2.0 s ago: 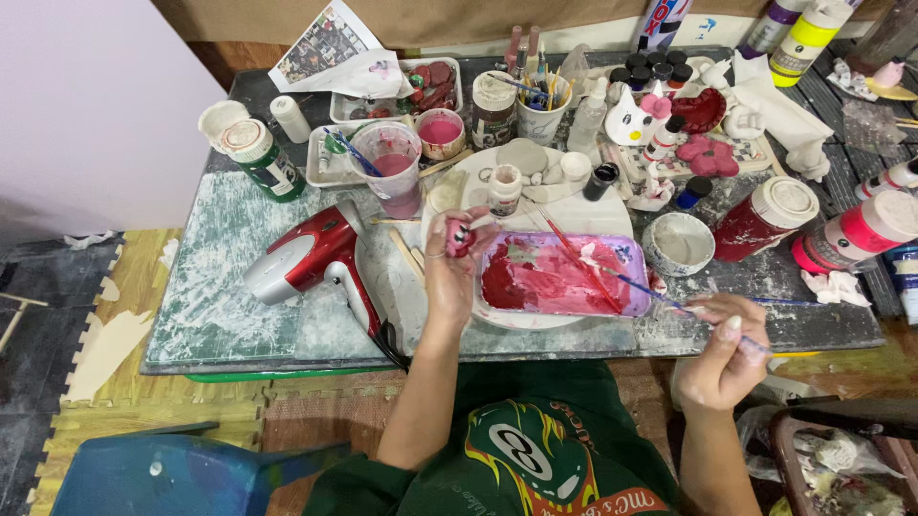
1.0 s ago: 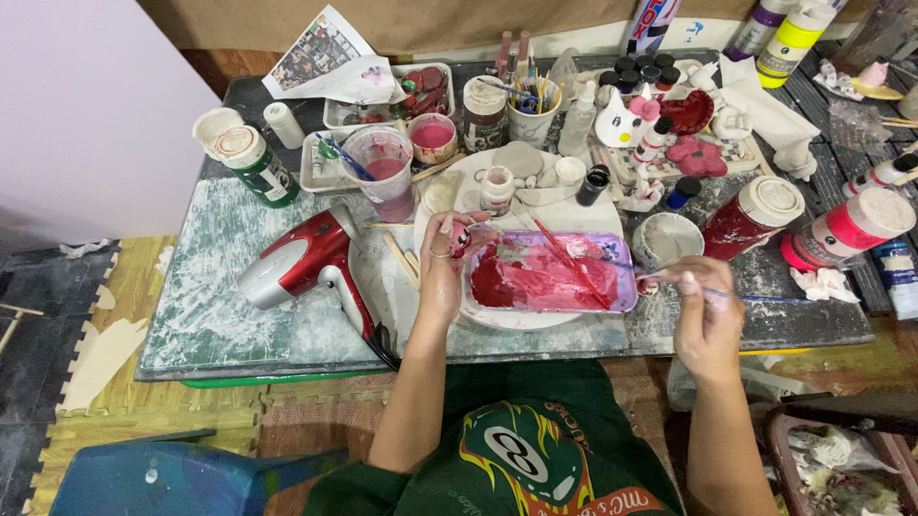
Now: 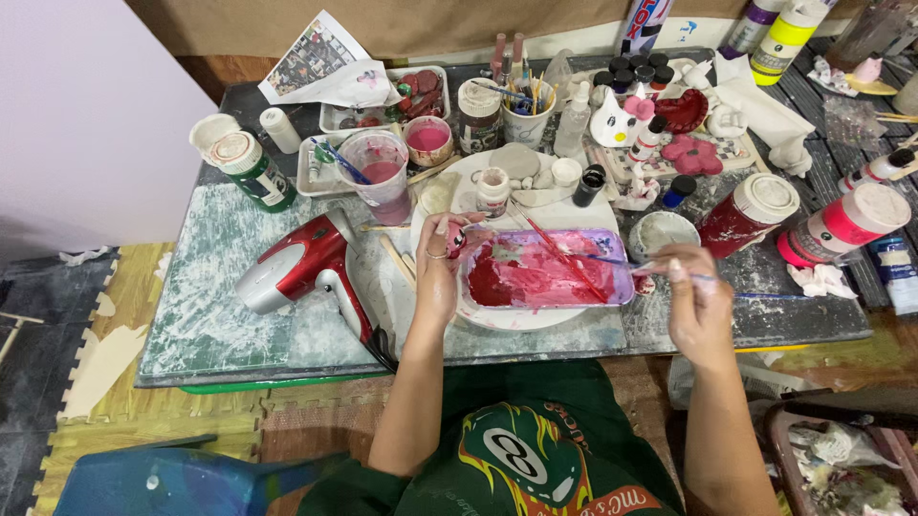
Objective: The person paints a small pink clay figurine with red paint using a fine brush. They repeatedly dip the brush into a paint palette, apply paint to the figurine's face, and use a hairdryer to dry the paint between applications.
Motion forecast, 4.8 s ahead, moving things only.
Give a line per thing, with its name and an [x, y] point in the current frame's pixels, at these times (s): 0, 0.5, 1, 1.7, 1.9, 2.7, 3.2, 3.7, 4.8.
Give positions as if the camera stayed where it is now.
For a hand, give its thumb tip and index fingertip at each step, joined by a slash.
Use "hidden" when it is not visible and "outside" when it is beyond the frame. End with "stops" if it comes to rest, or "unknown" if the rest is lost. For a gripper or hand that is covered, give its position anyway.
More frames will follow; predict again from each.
fine blue paintbrush: [648, 268] [646, 265] [646, 263] [649, 253] [661, 261] [656, 261] [652, 262] [678, 288] [563, 303]
right hand: [674, 264]/[657, 272] [674, 261]/[660, 269] [670, 258]/[659, 272] [677, 244]/[666, 253] [688, 251]/[672, 261] [692, 256]/[673, 263] [681, 255]/[659, 259] [714, 280]/[694, 286] [585, 305]/[573, 301]

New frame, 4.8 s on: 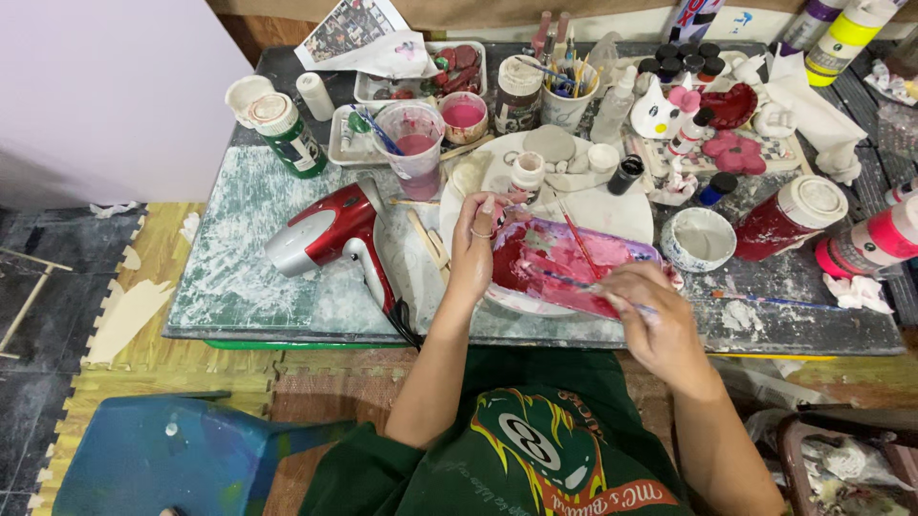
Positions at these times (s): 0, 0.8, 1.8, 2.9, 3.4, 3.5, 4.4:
fine blue paintbrush: [595, 291] [717, 273] [697, 267] [708, 241] [716, 247] [689, 250] [727, 255]
purple paint palette tray: [574, 267] [575, 266] [579, 254] stops
right hand: [619, 295]/[606, 290] [759, 267]/[741, 271] [731, 264]/[713, 270] [746, 235]/[726, 245] [755, 239]/[728, 250] [727, 242]/[712, 255] [756, 243]/[729, 259]

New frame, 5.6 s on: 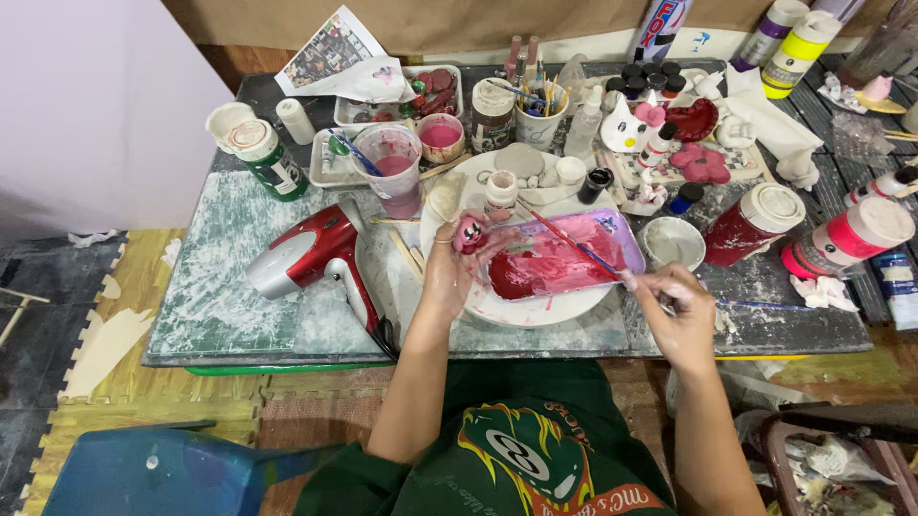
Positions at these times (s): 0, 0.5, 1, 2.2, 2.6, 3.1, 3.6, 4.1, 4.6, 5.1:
small pink clay figurine: [469, 235] [464, 244] [462, 252] [471, 266] [456, 256] [452, 254] [450, 253] [448, 272] [443, 271] [444, 262]
fine blue paintbrush: [620, 275] [613, 267] hidden [590, 272] stops
fine red paintbrush: [569, 241] [569, 241] [543, 221] [722, 237] [751, 220] [728, 242] [710, 266] [607, 299] [425, 269] [414, 249]
left hand: [454, 218]/[483, 222] [444, 224]/[475, 224] [439, 234]/[474, 236] [450, 247]/[484, 249] [436, 237]/[466, 237] [430, 236]/[462, 235] [426, 237]/[460, 233] [418, 254]/[467, 238] [413, 261]/[449, 241] [405, 248]/[432, 222]
right hand: [629, 284]/[630, 278] [628, 265]/[629, 245] [561, 242]/[574, 226] [699, 251]/[691, 216] [725, 232]/[716, 234] [702, 250]/[703, 264] [700, 267]/[704, 270] [595, 273]/[584, 258] [438, 304]/[447, 258] [431, 290]/[447, 237]

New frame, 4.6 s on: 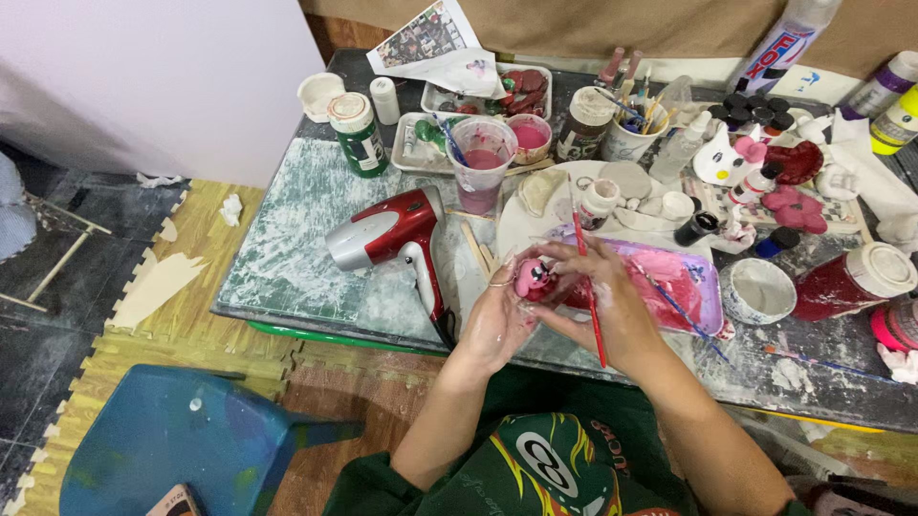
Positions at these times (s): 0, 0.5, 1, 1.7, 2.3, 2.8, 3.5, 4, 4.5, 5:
small pink clay figurine: [535, 278] [539, 270] [548, 266] [553, 268] [563, 253] [544, 263] [535, 269] stops
fine red paintbrush: [587, 280] [591, 260] [606, 262] [608, 264] [609, 252] [569, 251] [693, 289] [652, 274] [739, 229] [710, 208]
white tissue sheet: [875, 172] [875, 172] [875, 172] [875, 172] [875, 172] [875, 172] [875, 172] [875, 172] [907, 161] [886, 164]
left hand: [507, 263]/[545, 250] [507, 249]/[532, 228] [522, 247]/[497, 237] [531, 241]/[501, 260] [517, 249]/[515, 234] [499, 249]/[501, 233] [640, 355]/[640, 340] [638, 318]/[638, 306] [715, 281]/[718, 262] [698, 259]/[700, 252]
right hand: [534, 311]/[562, 269] [531, 296]/[565, 248] [538, 291]/[580, 243] [541, 289]/[586, 253] [548, 273]/[592, 234] [530, 280]/[551, 236] [635, 334]/[676, 277] outside outside [901, 194]/outside

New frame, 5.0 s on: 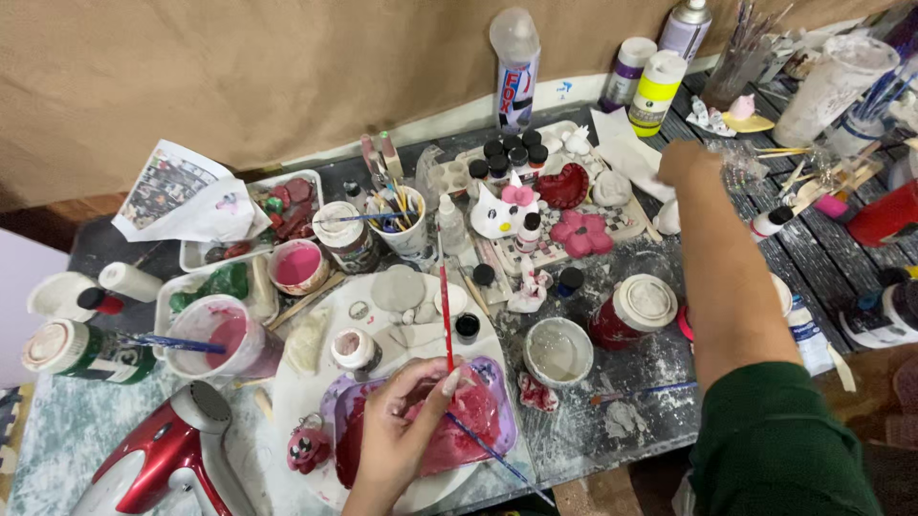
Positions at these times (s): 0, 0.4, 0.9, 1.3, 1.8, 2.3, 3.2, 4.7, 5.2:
fine red paintbrush: [446, 318] [469, 332] [499, 389] [515, 416] [533, 495] [482, 480] hidden outside [422, 480]
white tissue sheet: [634, 152] [751, 92] [479, 408] [457, 464] [575, 421] [503, 431] [358, 489] outside outside
small red-stained tissue wad: [538, 391] [538, 391] [538, 391] [538, 391] [538, 391] [538, 391] [538, 391] [538, 391] [553, 413]
left hand: [450, 386]/[454, 369] [467, 401]/[469, 385] [480, 467]/[482, 452] outside/[476, 500] outside outside [363, 502]/[386, 445] outside outside/[528, 467]
right hand: [657, 174]/[683, 151] [834, 40]/[827, 40] [534, 459]/[523, 404] [504, 456]/[499, 444] [588, 423]/[577, 383] [564, 427]/[561, 419] outside/[363, 513] outside [546, 439]/[548, 420]

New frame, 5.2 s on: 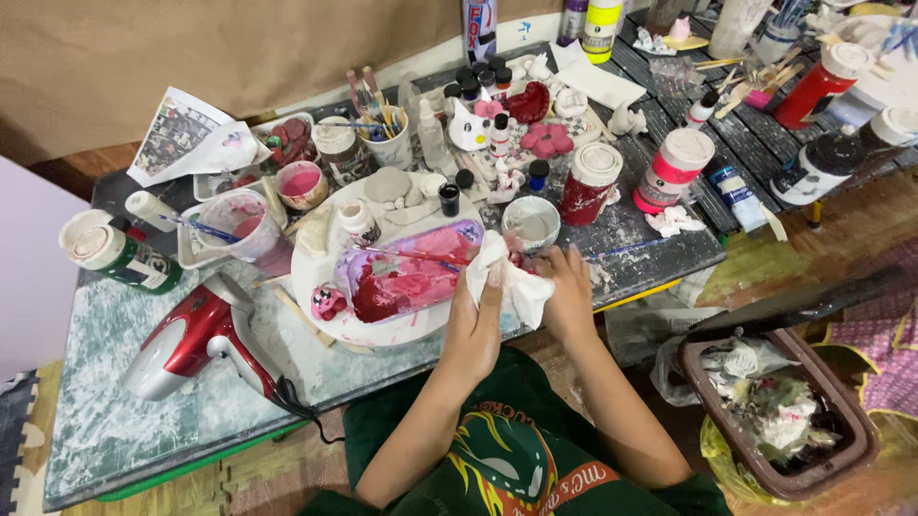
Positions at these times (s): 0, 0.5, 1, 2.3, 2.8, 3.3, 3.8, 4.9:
fine red paintbrush: [423, 257] [434, 230] [476, 238] [600, 264] [747, 337] [695, 337] [614, 246] [492, 265]
white tissue sheet: [508, 280] [510, 247] [548, 250] [696, 225] [757, 357] hidden hidden hidden
small red-stained tissue wad: [534, 264] [579, 274] [612, 261] [708, 234] hidden hidden hidden hidden
crumpled white tissue wad: [673, 221] [673, 221] [673, 221] [695, 214] [764, 355] hidden hidden hidden
left hand: [494, 274]/[506, 248] [499, 238]/[508, 218] [556, 255]/[560, 220] [640, 293]/[654, 241] [738, 381]/[764, 374] [694, 380]/[678, 359] [458, 353]/[451, 326] [322, 324]/[259, 289]
right hand: [529, 281]/[530, 267] [565, 276]/[571, 264] [610, 271]/[610, 264] [690, 255]/[727, 245] [771, 381]/[777, 382] [704, 361]/[739, 349] [600, 231]/[614, 240] [490, 261]/[489, 267]

